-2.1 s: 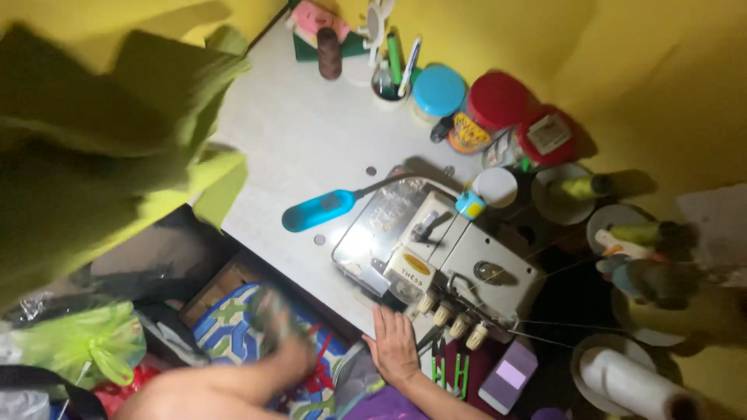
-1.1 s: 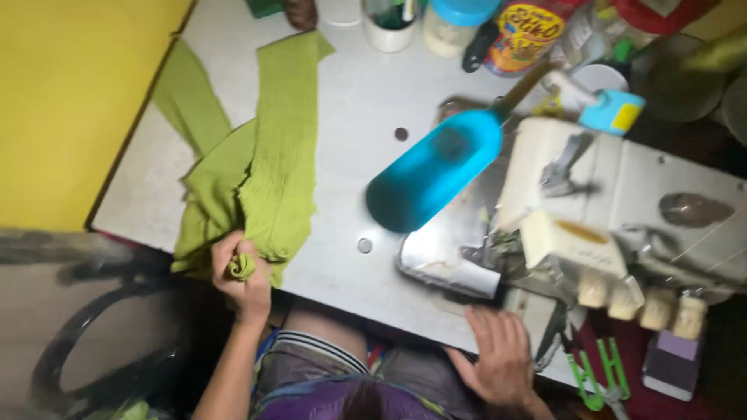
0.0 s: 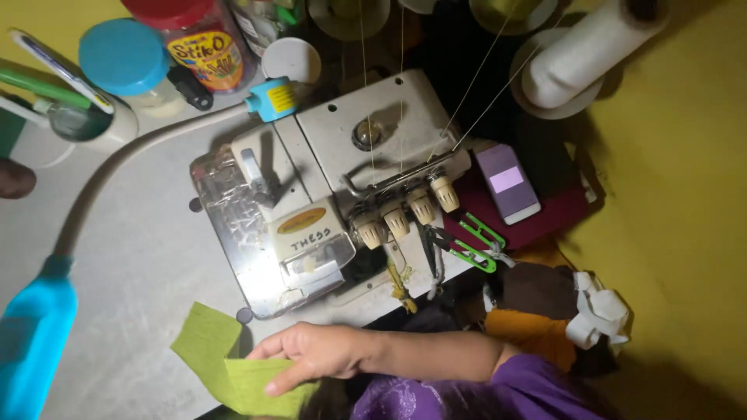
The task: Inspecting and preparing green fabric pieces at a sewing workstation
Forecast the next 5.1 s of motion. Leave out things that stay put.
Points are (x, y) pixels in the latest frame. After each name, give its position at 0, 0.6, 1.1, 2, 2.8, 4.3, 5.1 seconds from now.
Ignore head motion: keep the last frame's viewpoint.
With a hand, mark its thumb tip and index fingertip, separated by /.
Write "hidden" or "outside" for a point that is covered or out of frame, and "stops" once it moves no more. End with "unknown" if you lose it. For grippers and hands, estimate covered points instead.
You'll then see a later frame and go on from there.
green fabric panel with strap and ruched section: (239, 367) outside (332, 373) (326, 361) (323, 344) (330, 319) (288, 360)
left hand: (254, 365)/(283, 329) outside (313, 379)/(308, 378) (283, 358)/(302, 339) (322, 375)/(323, 373) (322, 344)/(325, 334) (298, 364)/(291, 356)
right hand: (273, 397)/(242, 377) outside (437, 374)/(421, 351) (537, 208)/(515, 187) (338, 336)/(323, 300) (336, 298)/(330, 303) (320, 332)/(306, 346)

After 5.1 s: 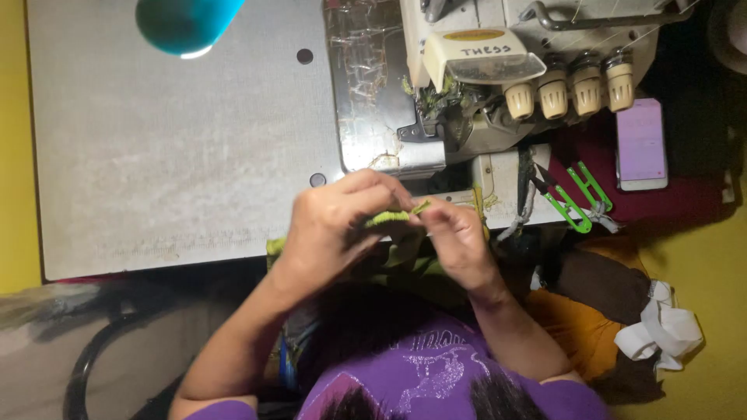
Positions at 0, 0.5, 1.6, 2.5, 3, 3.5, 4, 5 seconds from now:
green fabric panel with strap and ruched section: (391, 219) (413, 269) (404, 213) (426, 216) (424, 190) (420, 161) (419, 177) (422, 239)
left hand: (406, 223)/(404, 210) (395, 242)/(395, 242) (408, 143)/(399, 130) (410, 179)/(415, 144) (421, 144)/(407, 89) (401, 69)/(381, 21) (352, 204)/(346, 217) (414, 315)/(417, 310)
right hand: (432, 202)/(403, 219) (384, 308)/(398, 230) (416, 290)/(426, 301) (424, 301)/(442, 304) (433, 268)/(451, 276) (438, 207)/(441, 207) (429, 244)/(429, 243) (421, 295)/(412, 279)

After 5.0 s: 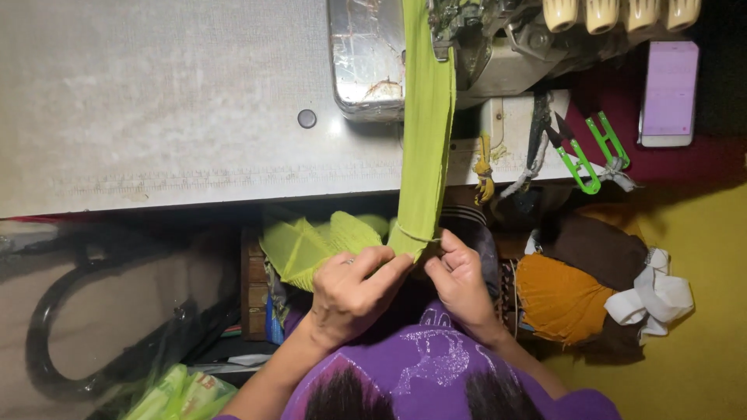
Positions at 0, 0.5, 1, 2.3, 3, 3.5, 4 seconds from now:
green fabric panel with strap and ruched section: (420, 187) (431, 168) (428, 140) (407, 184) (365, 157) (363, 156) (369, 155)
left hand: (407, 269)/(410, 263) (428, 275)/(430, 264) (415, 211)/(405, 210) (310, 222)/(290, 250) (283, 209)/(274, 217) (256, 191)/(255, 196) (268, 156)/(270, 153)
right hand: (415, 249)/(407, 232) (437, 238)/(420, 242) (439, 211)/(426, 218) (451, 208)/(443, 180) (455, 141)/(465, 119) (459, 141)/(468, 114) (424, 156)/(451, 152)

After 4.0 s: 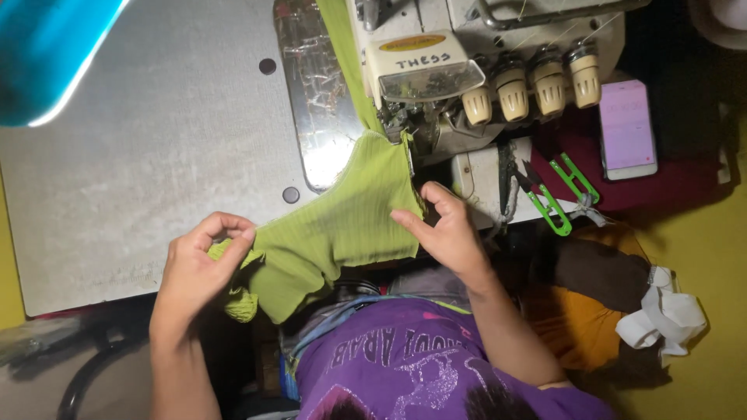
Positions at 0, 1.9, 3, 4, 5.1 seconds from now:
green fabric panel with strap and ruched section: (344, 222) (292, 116) (306, 154) (302, 167) (302, 167)
green smocked fabric strip: hidden (189, 229) hidden (186, 180) (462, 321)
left hand: (253, 237)/(255, 233) (191, 47)/(161, 8) (331, 223)/(326, 211) (185, 108)/(201, 91) (429, 341)/(408, 343)
right hand: (396, 215)/(420, 208) (410, 156)/(404, 199) (387, 204)/(381, 203) (351, 261)/(353, 260) (486, 323)/(484, 308)

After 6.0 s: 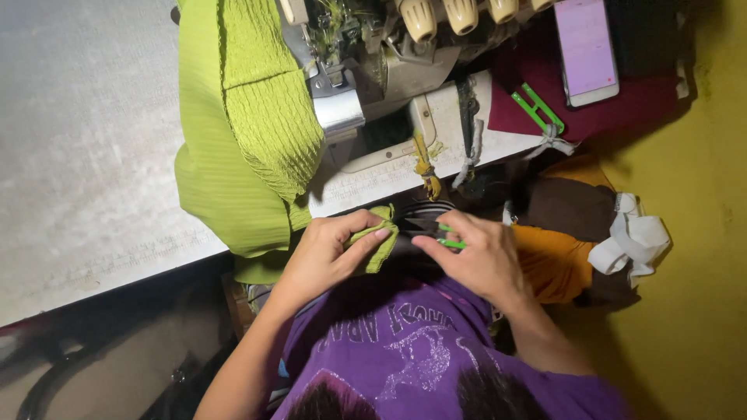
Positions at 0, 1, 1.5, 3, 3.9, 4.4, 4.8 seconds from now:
green fabric panel with long strap: (259, 268) (259, 268) (259, 268) (259, 268) (202, 343) (197, 163) (183, 155)
green smocked fabric strip: (376, 237) (383, 248) (365, 210) (330, 290) stops
green thread snips: (446, 237) (487, 193) (533, 110) stops
left hand: (384, 233)/(388, 236) (384, 247)/(393, 245) (380, 211)/(385, 209) (265, 294)/(249, 295) (10, 391)/(41, 370) unknown
right hand: (422, 239)/(441, 226) (464, 182)/(480, 184) (476, 168)/(431, 178) (444, 218)/(459, 216) (416, 292)/(414, 289) (429, 188)/(423, 173) (429, 119)/(418, 117)

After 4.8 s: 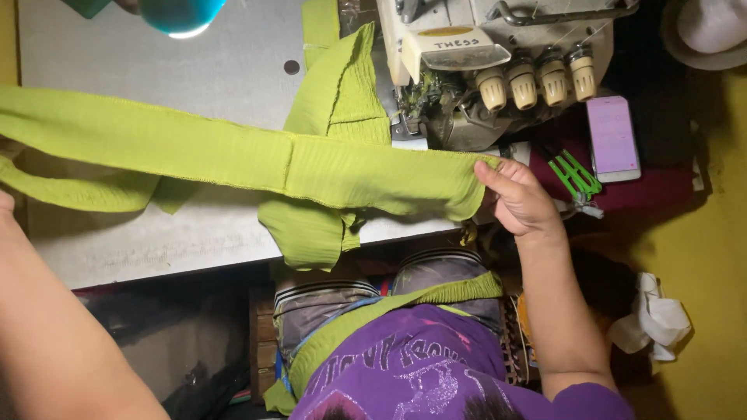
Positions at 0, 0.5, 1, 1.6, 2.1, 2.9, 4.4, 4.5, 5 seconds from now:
green fabric panel with strap and ruched section: (336, 117) (336, 117) (336, 117) (336, 117) (336, 117) (336, 117) (352, 83) (357, 77) (363, 92)
green fabric panel with long strap: (280, 163) (248, 174) (243, 154) (227, 140) (221, 135) (249, 145) (287, 147) (294, 145) (308, 151)
right hand: (479, 167)/(469, 164) (384, 210)/(378, 205) (387, 177)/(371, 185) (389, 145)/(388, 149) (383, 111)/(387, 110) (406, 151)/(390, 139) (416, 200)/(422, 175) (417, 199)/(418, 176) (433, 204)/(422, 185)

